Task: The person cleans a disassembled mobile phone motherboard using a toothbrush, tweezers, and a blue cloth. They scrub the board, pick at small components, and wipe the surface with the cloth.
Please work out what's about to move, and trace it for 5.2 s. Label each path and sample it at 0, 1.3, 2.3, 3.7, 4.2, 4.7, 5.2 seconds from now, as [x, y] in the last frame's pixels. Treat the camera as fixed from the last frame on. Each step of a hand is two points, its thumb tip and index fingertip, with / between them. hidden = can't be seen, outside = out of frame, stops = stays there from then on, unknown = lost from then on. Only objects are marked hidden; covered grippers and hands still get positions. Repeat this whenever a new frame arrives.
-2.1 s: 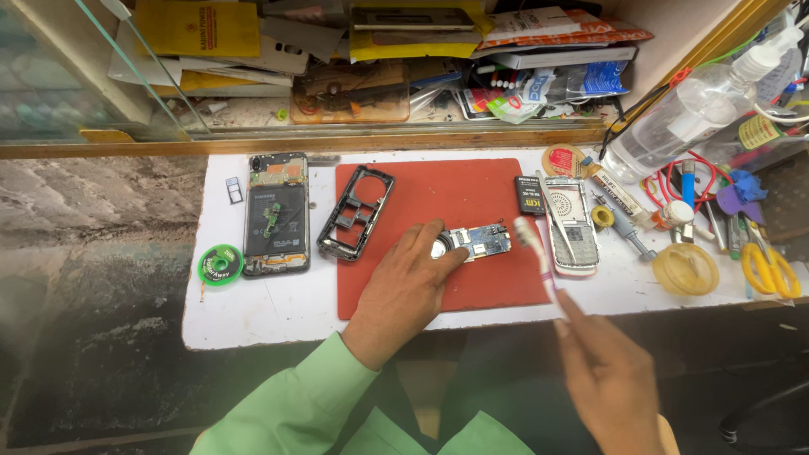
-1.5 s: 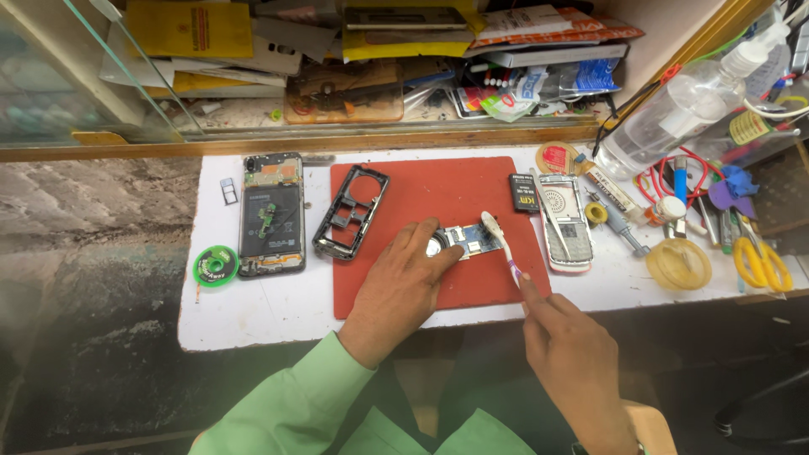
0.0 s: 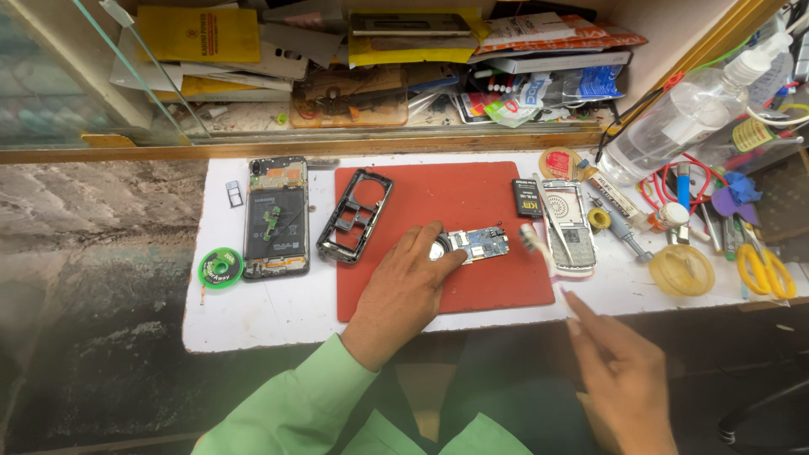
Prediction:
white and purple toothbrush: [555, 281] [529, 295] [539, 289] [505, 305] [525, 293] [508, 299] [497, 293]
left hand: [438, 275]/[460, 254] [437, 273]/[459, 249] [436, 273]/[460, 251] [435, 273]/[460, 251] [434, 274]/[459, 253] [450, 270]/[453, 250] [449, 272]/[445, 240]
right hand: [572, 325]/[574, 292] [548, 344]/[538, 301] [564, 325]/[554, 295] [524, 353]/[519, 310] [530, 342]/[529, 306] [519, 346]/[517, 310] [508, 343]/[501, 304]

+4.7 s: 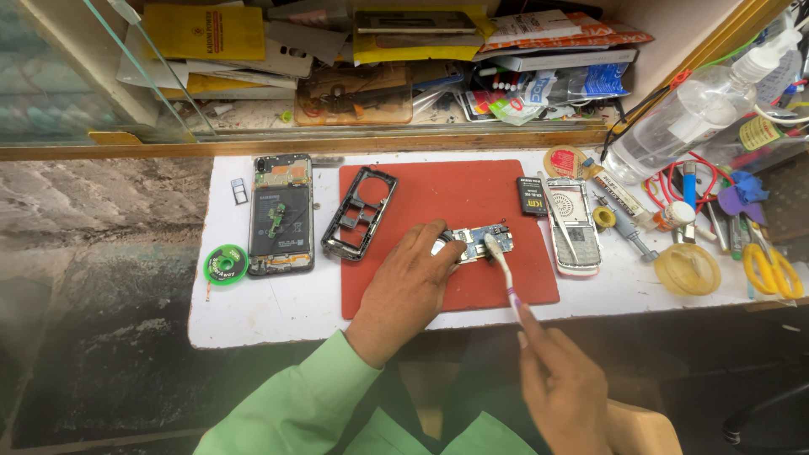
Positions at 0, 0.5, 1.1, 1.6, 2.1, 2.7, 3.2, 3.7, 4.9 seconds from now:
white and purple toothbrush: [513, 297] [502, 291] [482, 287] [482, 287] [490, 290] [498, 302] [499, 296] [511, 293] [514, 286]
left hand: [455, 268]/[458, 247] [454, 270]/[451, 238] [456, 269]/[450, 251] [455, 269]/[450, 254] [455, 271]/[449, 254] [452, 270]/[467, 250] [436, 271]/[464, 254] stops
right hand: [523, 345]/[522, 308] [513, 341]/[506, 302] [495, 340]/[490, 297] [493, 342]/[489, 296] [502, 348]/[498, 298] [511, 350]/[507, 308] [512, 343]/[507, 301] [524, 340]/[519, 300] [525, 335]/[520, 292]

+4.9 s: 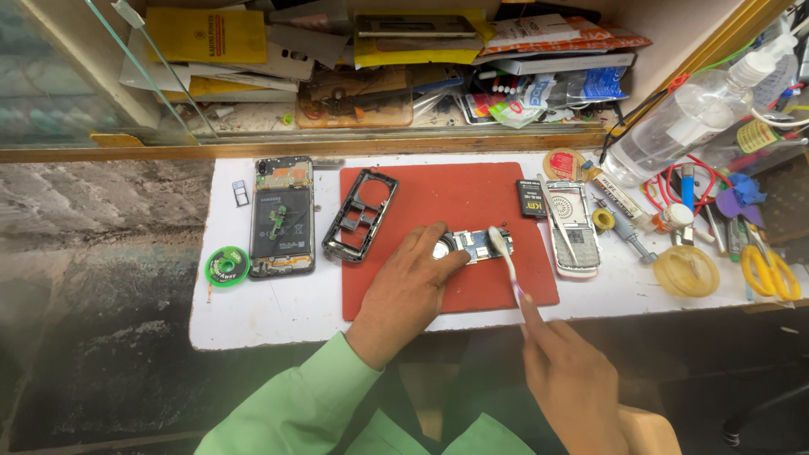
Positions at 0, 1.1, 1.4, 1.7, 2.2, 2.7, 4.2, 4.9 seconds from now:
white and purple toothbrush: [516, 288] [533, 356] [528, 362] [527, 362] [526, 365] [555, 363] [502, 294] [492, 302]
phone motherboard with round speaker: [470, 246] [482, 246] [481, 248] [480, 249] [480, 249] [479, 252] [454, 238] [454, 238]
left hand: [439, 274]/[463, 255] [484, 261]/[479, 250] [485, 267]/[480, 249] [483, 268]/[478, 251] [483, 267]/[481, 252] [464, 274]/[471, 237] [455, 292]/[450, 264] [455, 289]/[449, 269]
right hand: [527, 337]/[522, 294] [529, 394]/[541, 371] [524, 394]/[536, 372] [523, 397]/[536, 374] [524, 400]/[536, 377] [549, 398]/[565, 374] [526, 336]/[515, 300] [516, 351]/[505, 312]

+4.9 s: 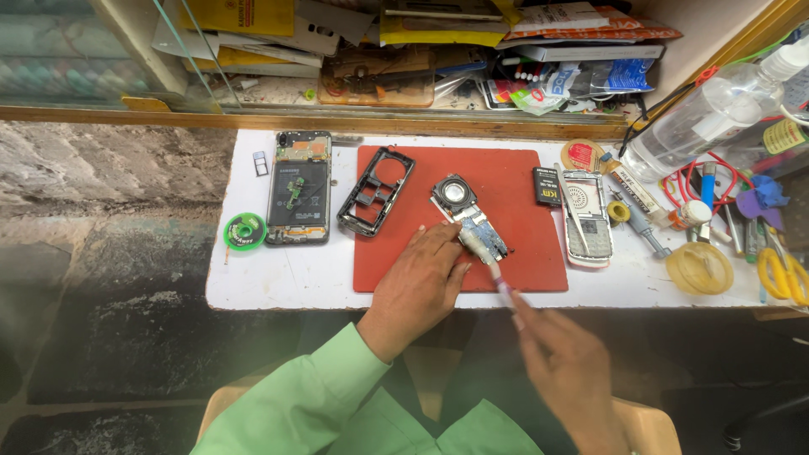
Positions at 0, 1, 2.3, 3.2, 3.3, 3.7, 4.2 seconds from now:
white and purple toothbrush: [501, 283] [514, 271] [509, 272] [511, 273] [505, 267] [501, 279] [503, 275]
right hand: [522, 332]/[513, 293] [532, 317]/[523, 283] [531, 319]/[522, 282] [535, 321]/[523, 285] [525, 313]/[515, 277] stops

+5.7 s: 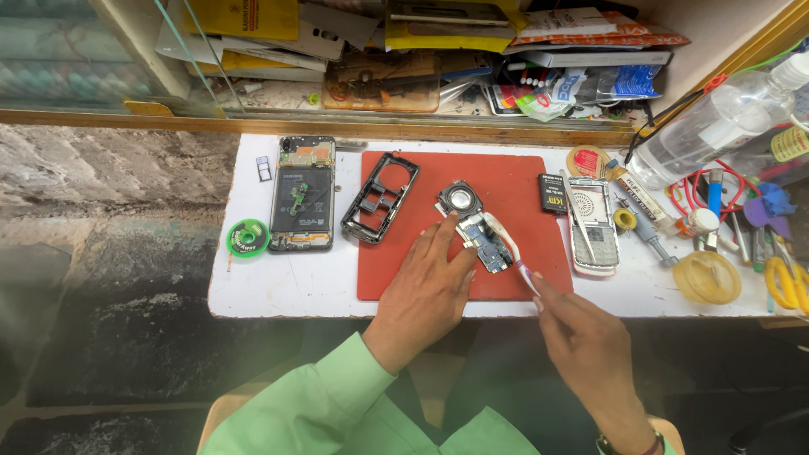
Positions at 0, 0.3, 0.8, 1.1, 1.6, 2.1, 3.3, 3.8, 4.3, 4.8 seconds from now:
white and purple toothbrush: [522, 267] [521, 267] [522, 266] [515, 279] [548, 285] [529, 275] [522, 266] [539, 299] [519, 294] [587, 262]
right hand: [536, 308]/[530, 275] [535, 309]/[528, 278] [537, 308]/[530, 276] [534, 317]/[526, 281] [566, 327]/[566, 293] [545, 319]/[539, 285] [539, 311]/[527, 277] [559, 347]/[555, 309] [535, 345]/[533, 307] [593, 327]/[600, 294]

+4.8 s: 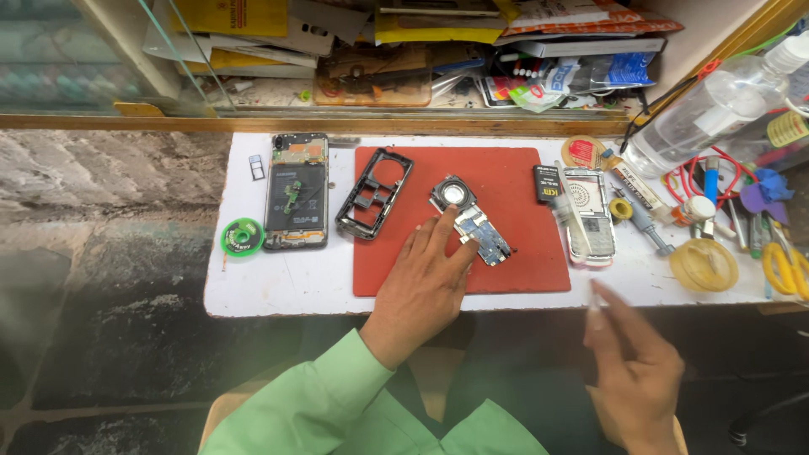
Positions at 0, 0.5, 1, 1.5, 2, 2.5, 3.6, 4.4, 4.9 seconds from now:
white and purple toothbrush: [583, 253] [536, 229] [528, 230] [515, 236] [565, 231] [579, 225] [522, 222] [529, 222] [528, 226]
phone motherboard with round speaker: [470, 220] [470, 220] [470, 220] [470, 220] [470, 223] [470, 214] [488, 223] [494, 212] [495, 213]
left hand: [462, 269]/[472, 240] [467, 269]/[474, 242] [468, 266]/[475, 239] [467, 265]/[473, 240] [471, 269]/[472, 227] [503, 242]/[475, 194] [443, 224]/[436, 217] [453, 205]/[447, 174] [462, 206]/[462, 176]
right hand: [590, 317]/[596, 284] [533, 255]/[534, 241] [524, 253]/[524, 244] [522, 252]/[528, 247] [536, 256]/[533, 243] [542, 253]/[536, 243] [505, 249]/[527, 207] [504, 248]/[534, 201] [496, 251]/[518, 210]

